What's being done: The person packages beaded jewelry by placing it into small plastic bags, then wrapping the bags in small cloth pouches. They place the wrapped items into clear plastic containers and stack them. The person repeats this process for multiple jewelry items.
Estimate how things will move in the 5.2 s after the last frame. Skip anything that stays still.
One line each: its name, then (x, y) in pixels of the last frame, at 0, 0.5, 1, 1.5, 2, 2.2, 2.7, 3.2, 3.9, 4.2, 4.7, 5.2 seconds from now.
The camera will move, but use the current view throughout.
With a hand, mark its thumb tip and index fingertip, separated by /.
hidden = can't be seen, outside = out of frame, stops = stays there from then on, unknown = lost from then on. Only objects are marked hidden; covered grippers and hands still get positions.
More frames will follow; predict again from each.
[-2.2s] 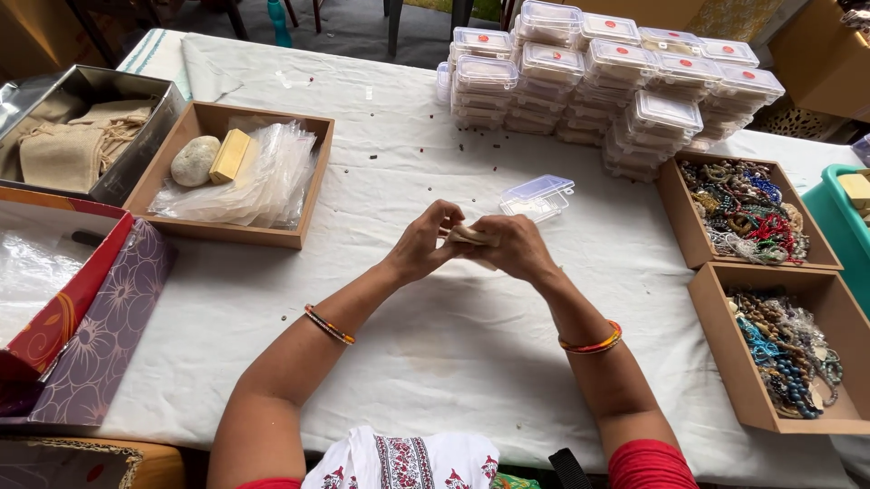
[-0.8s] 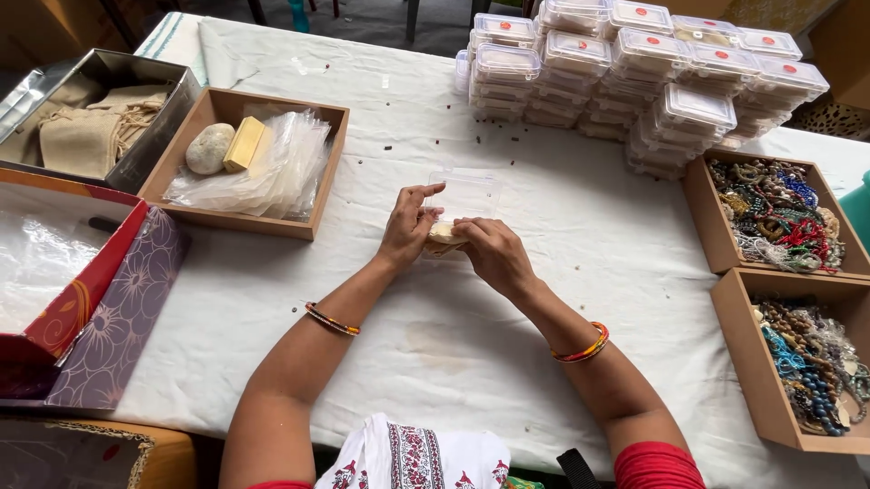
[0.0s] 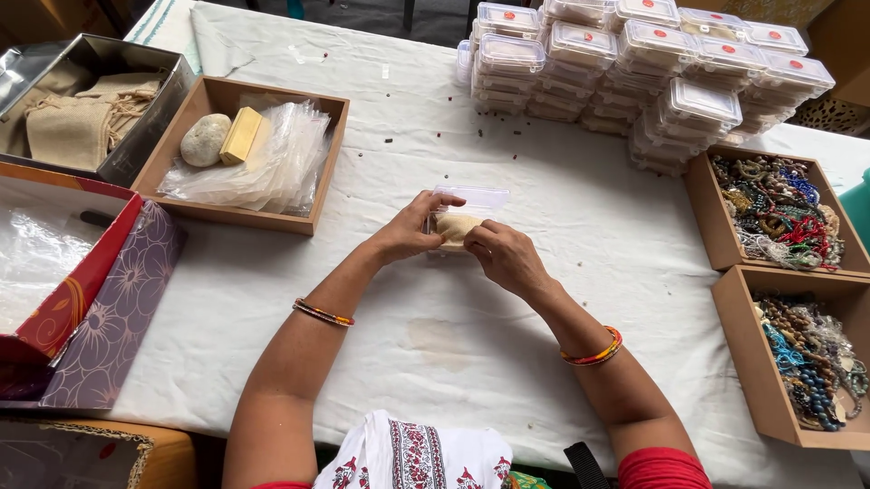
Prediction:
clear plastic hinged container: (465, 217) (468, 222) (463, 222) (463, 217) (462, 218) (465, 219) (464, 248) (463, 226) (466, 222) (462, 223) (517, 137) outside
left hand: (447, 244)/(465, 203) (443, 247)/(452, 246) (454, 233)/(455, 220) (461, 227)/(444, 214) (456, 221)/(443, 214) (457, 223)/(458, 192) (459, 270)/(466, 227) (454, 233)/(455, 208) (454, 229)/(449, 213) (454, 229)/(448, 215) (463, 223)/(452, 185) (468, 230)/(469, 207)
right hand: (468, 248)/(469, 244) (483, 259)/(470, 250) (468, 238)/(462, 227) (464, 244)/(465, 210) (460, 246)/(461, 223) (461, 244)/(460, 225) (457, 278)/(471, 213) (475, 243)/(492, 189) (474, 239)/(494, 184) (472, 242)/(478, 205) (542, 150)/(545, 127) outside

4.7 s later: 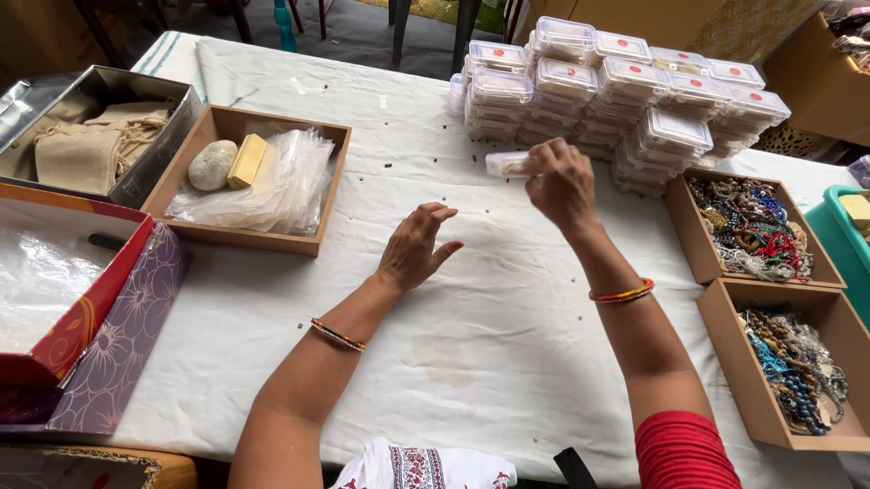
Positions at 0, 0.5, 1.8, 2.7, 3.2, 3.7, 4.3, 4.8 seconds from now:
clear plastic hinged container: (510, 164) (507, 33) (502, 34) hidden hidden hidden hidden (522, 41)
white beaded necklace: hidden hidden hidden hidden hidden outside (529, 265) (484, 256)
left hand: (463, 246)/(451, 210) (467, 252)/(468, 230) (469, 259)/(471, 240) (460, 252)/(456, 232) (448, 254)/(447, 237) (448, 256)/(450, 240) (504, 269)/(493, 220) (472, 225)/(472, 238)
right hand: (534, 176)/(535, 156) (525, 42)/(532, 30) (488, 61)/(518, 36) (777, 241)/(787, 235) (802, 332)/(815, 317) outside (538, 232)/(545, 229) (519, 214)/(523, 204)

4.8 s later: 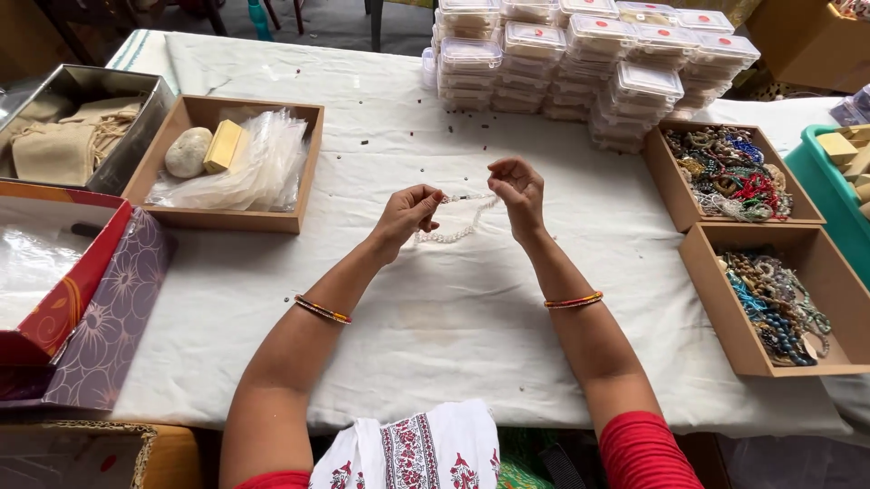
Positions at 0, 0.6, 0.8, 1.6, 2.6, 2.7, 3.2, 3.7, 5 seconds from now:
white beaded necklace: (457, 223) (447, 231) (448, 210) (446, 224) (436, 209) (429, 207) (439, 217) (438, 223) (432, 212)
left hand: (443, 193)/(445, 207) (446, 194)/(427, 215) (437, 173)/(447, 185) (445, 206)/(456, 205) (432, 204)/(445, 201) (421, 195)/(435, 193) (434, 207)/(438, 212) (436, 220)/(441, 224) (437, 206)/(429, 226)
right hand: (488, 180)/(490, 170) (462, 191)/(459, 187) (454, 204)/(457, 198) (456, 204)/(455, 208) (450, 210)/(451, 213) (438, 225)/(440, 216) (443, 221)/(443, 220) (448, 215)/(442, 208) (434, 242)/(430, 239)

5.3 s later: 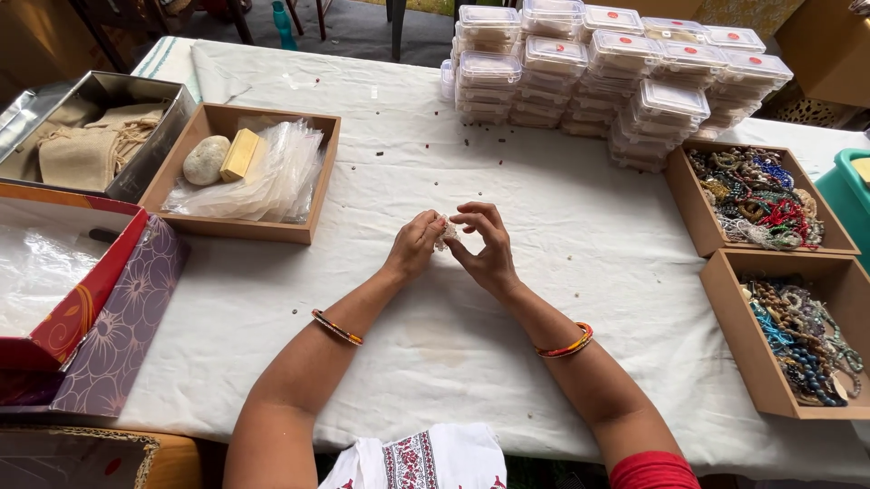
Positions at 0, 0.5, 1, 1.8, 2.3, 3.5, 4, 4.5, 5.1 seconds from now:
white beaded necklace: (446, 234) (451, 232) (456, 227) (457, 227) (459, 233) (449, 233) (488, 201) (470, 216) (469, 220)
small clear plastic bag: hidden hidden hidden hidden hidden (161, 138) (429, 216) (426, 207) (431, 204)
left hand: (442, 216)/(439, 232) (445, 221)/(443, 237) (455, 226)/(455, 208) (406, 214)/(392, 169) (67, 285)/outside (142, 137)/(133, 143) (456, 271)/(447, 214) (432, 243)/(429, 238) (427, 248)/(435, 233)
right hand: (446, 237)/(451, 219) (451, 234)/(450, 218) (463, 216)/(454, 200) (466, 219)/(453, 211) (468, 222)/(457, 214) (457, 225)/(445, 216) (494, 199)/(494, 186) (470, 215)/(470, 199) (469, 221)/(470, 203)

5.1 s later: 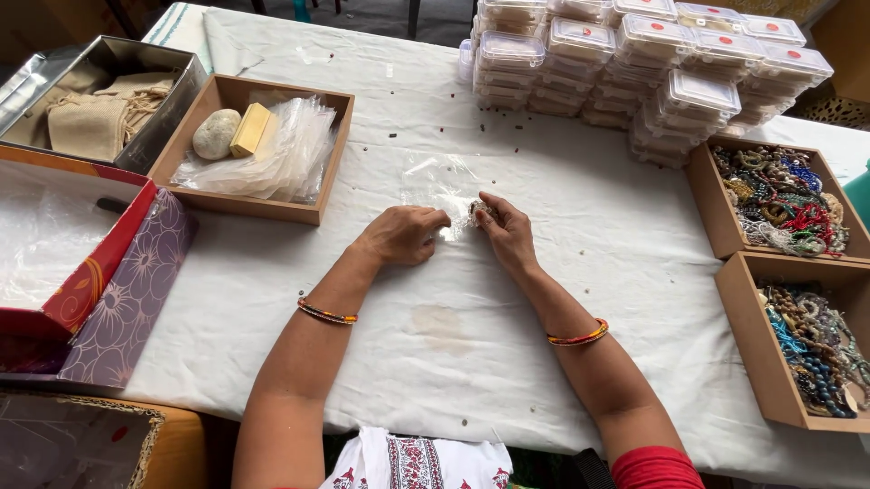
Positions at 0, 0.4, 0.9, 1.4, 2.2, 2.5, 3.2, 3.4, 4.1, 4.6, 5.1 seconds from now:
white beaded necklace: (478, 212) (480, 208) (442, 220) (462, 224) (499, 232) (466, 227) (441, 225) (446, 223) (431, 221) (431, 216) (434, 226)
small clear plastic bag: (440, 194) (436, 195) (428, 198) (448, 216) (501, 194) (480, 193) (474, 199) (480, 194) (471, 192) (467, 193) (473, 203)
left hand: (434, 241)/(443, 225) (438, 222)/(442, 227) (434, 224)/(449, 217) (436, 208)/(456, 200) (458, 234)/(475, 216) (447, 213)/(463, 210) (447, 206)/(440, 202) (448, 214)/(445, 207) (445, 215)/(443, 199) (437, 207)/(437, 195) (440, 213)/(442, 202)
right hand: (479, 214)/(481, 195) (479, 212)/(483, 191) (450, 236)/(442, 222) (437, 245)/(450, 224) (504, 200)/(516, 197) (492, 206)/(502, 202) (491, 212)/(495, 202) (495, 199)/(500, 192) (503, 207)/(499, 207) (489, 214)/(499, 220) (502, 211)/(504, 207)

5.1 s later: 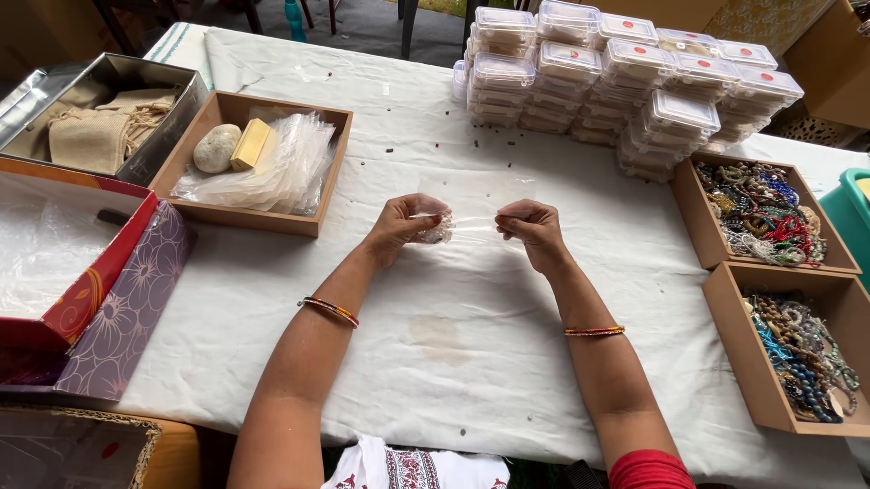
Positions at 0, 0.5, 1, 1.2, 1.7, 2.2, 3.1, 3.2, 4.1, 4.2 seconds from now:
white beaded necklace: (435, 231) (432, 234) (450, 214) (466, 230) (472, 246) (471, 258) (464, 255) (462, 252) (460, 237) (459, 237)
small clear plastic bag: (473, 209) (469, 224) (479, 195) (488, 217) (485, 205) (471, 220) (463, 230) (459, 229) (466, 219) (467, 216)
left hand: (441, 218)/(443, 208) (435, 219)/(434, 217) (433, 211)/(440, 203) (448, 223)/(454, 216) (465, 244)/(452, 225) (470, 250)/(466, 234) (461, 237)/(463, 224) (458, 235)/(461, 224) (451, 225)/(453, 226) (452, 224)/(455, 223)
right hand: (501, 217)/(502, 213) (500, 222)/(499, 219) (485, 232)/(492, 188) (469, 238)/(466, 214) (474, 224)/(471, 222) (472, 236)/(469, 220) (468, 240)/(463, 232) (468, 238)/(460, 230) stops

